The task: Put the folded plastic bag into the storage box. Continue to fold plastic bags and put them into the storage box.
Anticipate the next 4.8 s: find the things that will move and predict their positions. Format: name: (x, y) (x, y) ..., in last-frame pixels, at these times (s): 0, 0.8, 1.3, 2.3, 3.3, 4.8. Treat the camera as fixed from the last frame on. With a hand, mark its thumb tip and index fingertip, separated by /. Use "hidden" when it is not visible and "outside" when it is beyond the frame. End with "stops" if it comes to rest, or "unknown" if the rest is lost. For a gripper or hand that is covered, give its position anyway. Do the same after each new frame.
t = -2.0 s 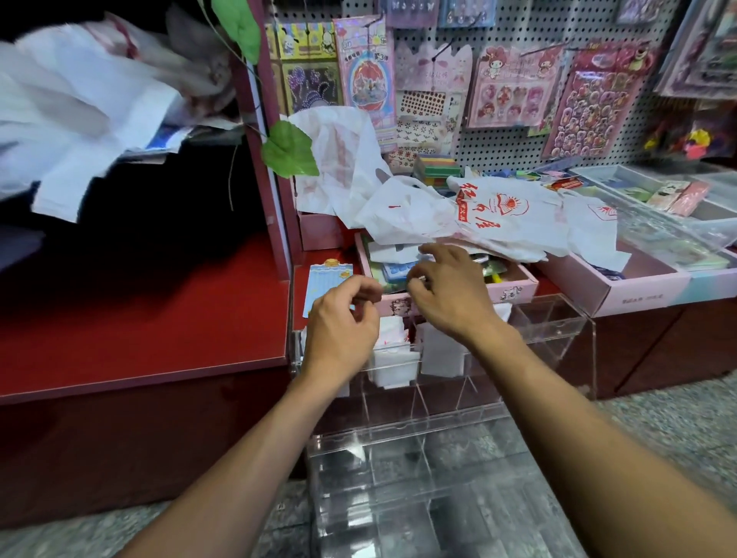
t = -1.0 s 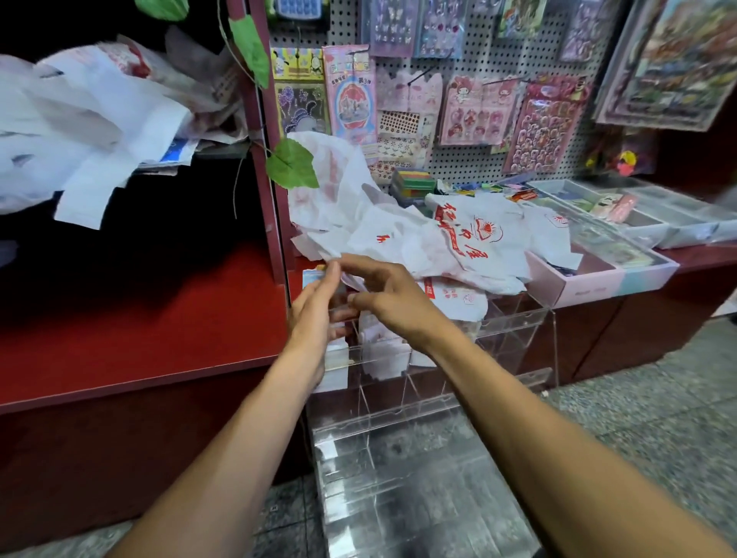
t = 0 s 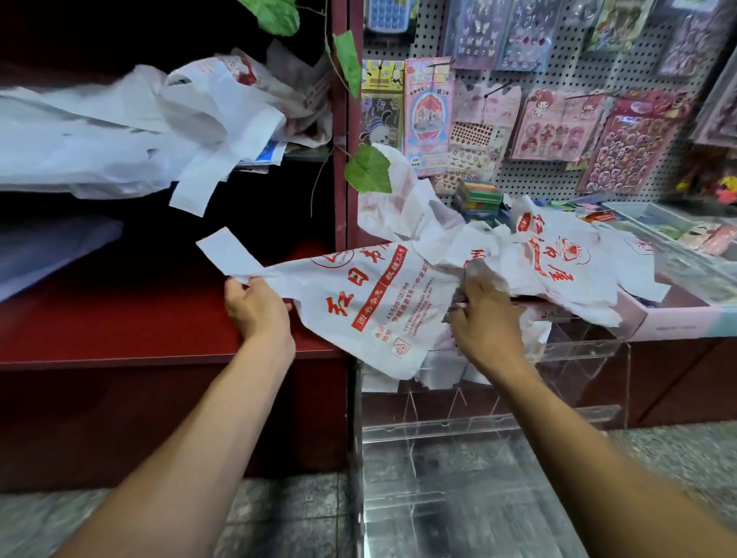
white plastic bag with red print: (368, 299) (236, 374) (239, 365) (246, 338) (249, 321) (234, 317)
left hand: (257, 287)/(260, 271) (128, 320)/(131, 303) (198, 345)/(196, 324) (217, 359)/(216, 341) (202, 324)/(202, 310) (133, 355)/(132, 325)
right hand: (460, 312)/(457, 305) (276, 347)/(289, 348) (270, 325)/(282, 305) (262, 276)/(253, 245) (279, 375)/(291, 320) (294, 329)/(305, 301)

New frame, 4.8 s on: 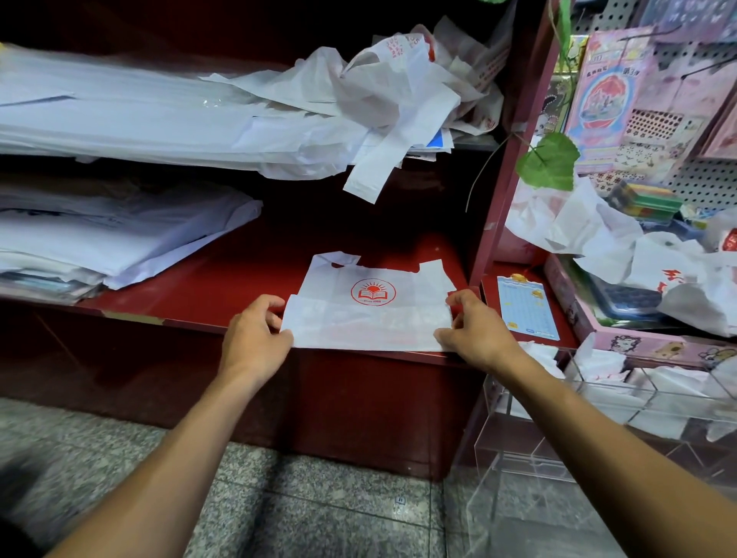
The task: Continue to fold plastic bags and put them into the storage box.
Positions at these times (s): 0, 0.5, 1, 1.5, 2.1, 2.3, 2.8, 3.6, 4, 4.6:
white plastic bag with red print: (371, 308) (372, 303) (375, 311) (378, 310) (380, 316) (378, 319) (372, 318) (396, 312) (385, 298) (390, 310)
left hand: (286, 332)/(286, 303) (313, 360)/(325, 305) (296, 347)/(312, 324) (297, 324)/(303, 319) (317, 347)/(316, 310) (308, 342)/(309, 317) (300, 319)/(308, 309) (330, 312)/(328, 277) (309, 289)/(321, 287) (320, 304)/(323, 303)
right hand: (436, 331)/(447, 303) (415, 361)/(417, 314) (437, 343)/(428, 326) (451, 321)/(453, 325) (453, 313)/(462, 318) (450, 316)/(465, 308) (423, 359)/(423, 323) (472, 282)/(482, 282) (459, 310)/(450, 280) (472, 275)/(472, 285)

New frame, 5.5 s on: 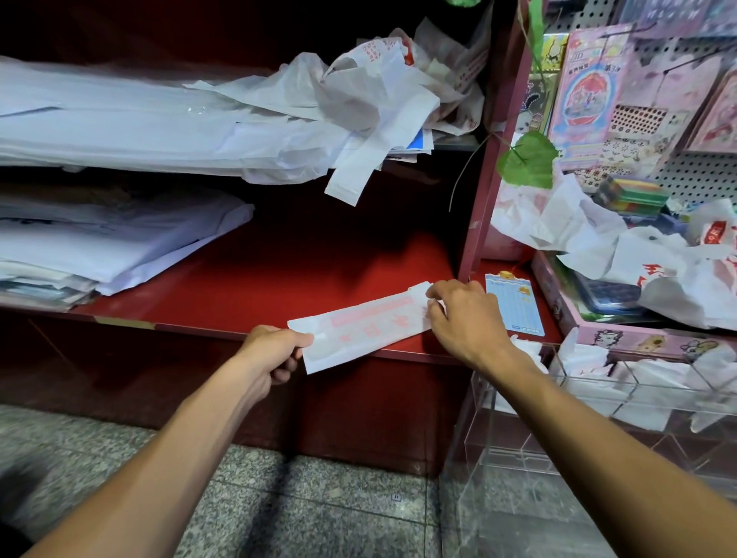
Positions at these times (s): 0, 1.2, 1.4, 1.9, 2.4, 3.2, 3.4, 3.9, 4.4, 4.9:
white plastic bag with red print: (366, 327) (364, 305) (366, 308) (360, 309) (362, 305) (366, 317) (369, 320) (371, 320) (369, 332) (370, 322)
left hand: (310, 343)/(301, 344) (343, 334)/(349, 337) (341, 324)/(328, 350) (326, 316)/(315, 348) (354, 348)/(346, 309) (342, 326)/(341, 314) (345, 327)/(343, 307) (380, 361)/(363, 318) (348, 364)/(359, 334) (346, 324)/(339, 298)
right hand: (432, 299)/(428, 292) (387, 332)/(389, 332) (383, 327)/(399, 339) (376, 323)/(403, 344) (377, 316)/(401, 330) (391, 324)/(396, 328) (393, 324)/(399, 310) (383, 343)/(386, 318) (398, 344)/(388, 328) (397, 315)/(416, 335)

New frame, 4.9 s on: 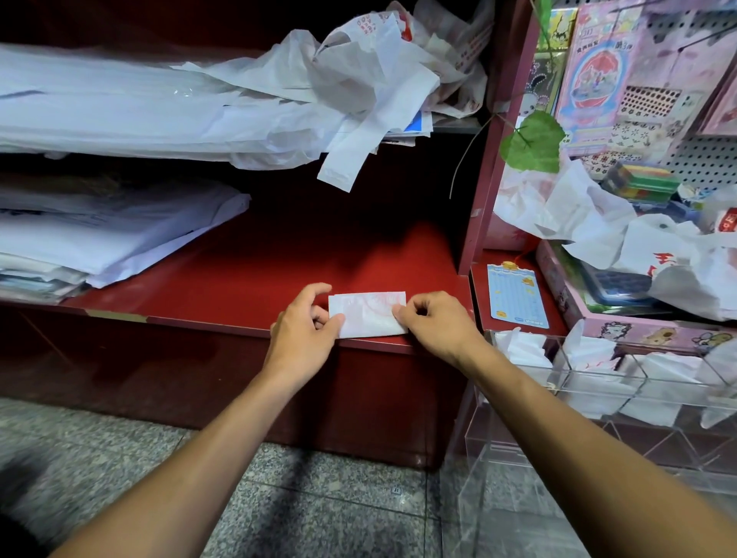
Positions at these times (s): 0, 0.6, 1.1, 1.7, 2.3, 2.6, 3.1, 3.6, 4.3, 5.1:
white plastic bag with red print: (367, 314) (375, 334) (482, 290) outside outside outside outside outside outside outside
white plastic bag with red print: (721, 216) (721, 216) (721, 216) (721, 216) (721, 216) (721, 216) (721, 216) (721, 216) (721, 216) outside
left hand: (342, 316)/(335, 289) (355, 345)/(367, 322) (482, 304)/(492, 268) outside outside outside/(732, 368) outside/(735, 367) outside/(736, 362) outside (716, 320)/outside
right hand: (395, 307)/(414, 327) (395, 348)/(378, 321) (535, 316)/(532, 274) outside outside outside outside outside outside outside

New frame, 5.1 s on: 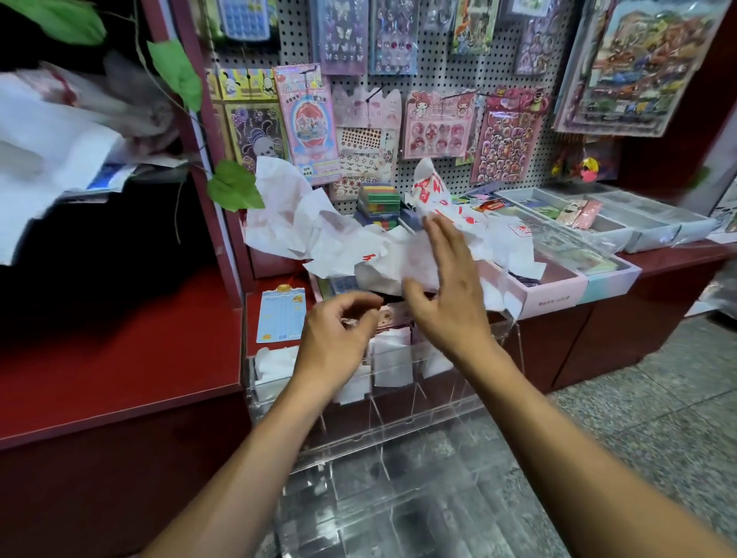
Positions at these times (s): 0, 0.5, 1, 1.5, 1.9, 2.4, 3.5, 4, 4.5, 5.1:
white plastic bag with red print: (451, 224) (181, 288) (118, 374) (118, 376) (158, 353) (149, 380) (170, 391) (147, 400) (144, 386) (148, 376)
left hand: (367, 304)/(376, 296) (178, 307)/(196, 298) (83, 403)/(108, 413) outside outside outside (11, 421)/(5, 434) outside outside outside
right hand: (401, 278)/(415, 222) (194, 383)/(177, 373) (118, 398)/(129, 382) (141, 349)/(153, 332) (189, 327)/(206, 303) (177, 376)/(190, 349) (202, 365)/(209, 339) (184, 377)/(176, 381) (174, 373)/(171, 369) (178, 385)/(188, 346)

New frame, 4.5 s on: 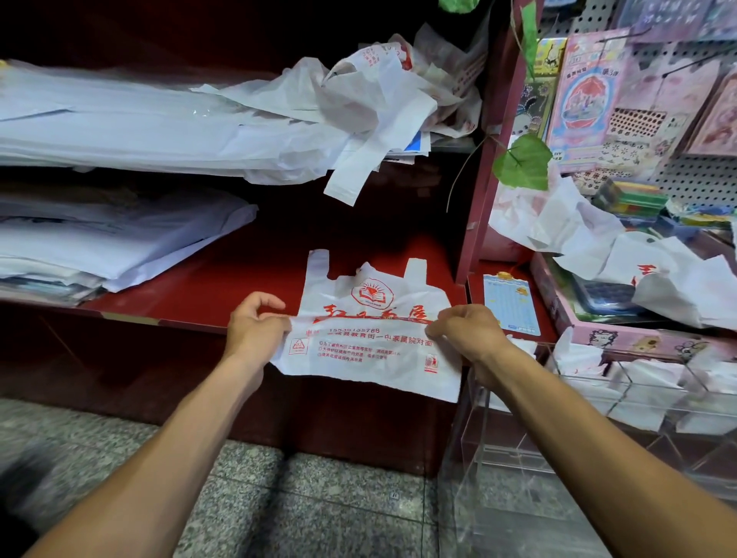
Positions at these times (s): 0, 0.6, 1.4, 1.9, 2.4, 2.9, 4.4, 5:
white plastic bag with red print: (368, 328) (368, 321) (368, 345) (366, 321) (374, 315) (359, 301) (362, 305) (366, 314)
left hand: (291, 328)/(290, 312) (283, 335)/(281, 297) (346, 333)/(346, 330) (349, 320)/(344, 302) (383, 363)/(373, 323) (291, 332)/(300, 333) (318, 351)/(324, 311) (312, 318)/(311, 305)
right hand: (429, 329)/(431, 325) (430, 341)/(434, 308) (417, 299)/(425, 291) (407, 316)/(410, 314) (436, 368)/(425, 338) (427, 329)/(427, 337) (397, 357)/(410, 324) (414, 329)/(412, 322)

